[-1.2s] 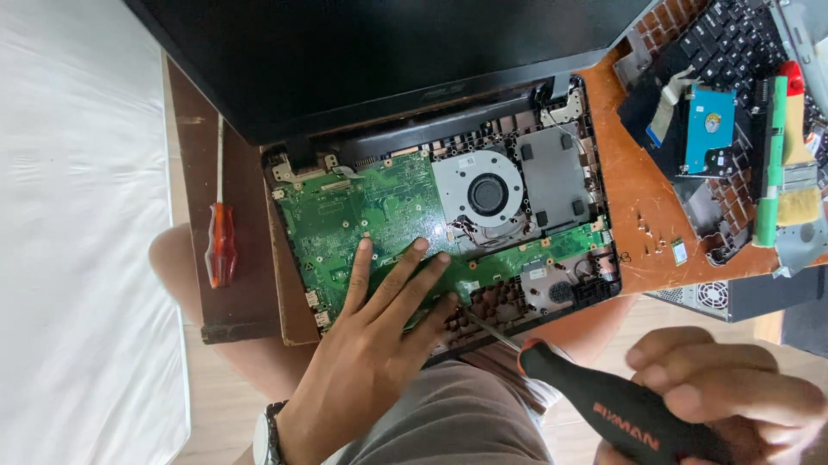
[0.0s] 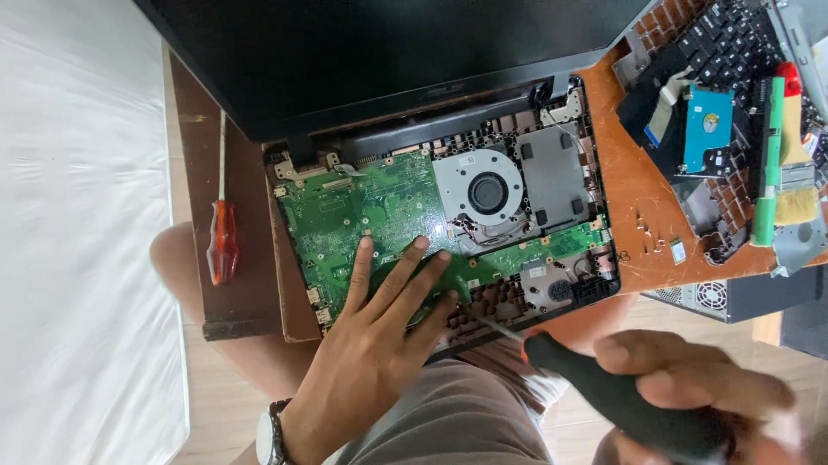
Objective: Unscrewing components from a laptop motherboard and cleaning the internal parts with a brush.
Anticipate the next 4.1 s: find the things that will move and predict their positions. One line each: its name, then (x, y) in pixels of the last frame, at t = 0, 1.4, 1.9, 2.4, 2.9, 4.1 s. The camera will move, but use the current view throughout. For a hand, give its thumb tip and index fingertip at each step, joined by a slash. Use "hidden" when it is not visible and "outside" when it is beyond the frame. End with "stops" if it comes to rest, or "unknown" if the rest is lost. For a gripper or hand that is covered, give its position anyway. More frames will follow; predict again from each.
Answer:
black-handled screwdriver with red trim: (616, 399) (600, 406) (566, 419) (528, 394) (481, 399) (399, 358)
left hand: (442, 326)/(450, 302) (451, 322)/(456, 302) (530, 408)/(554, 349) (532, 414)/(542, 388) (502, 412)/(480, 371) (334, 372)/(372, 346)
right hand: (733, 431)/(653, 373) (690, 442)/(619, 371) (644, 451)/(712, 419) (523, 336)/(523, 317) (488, 321)/(498, 300) (715, 253)/(712, 233)

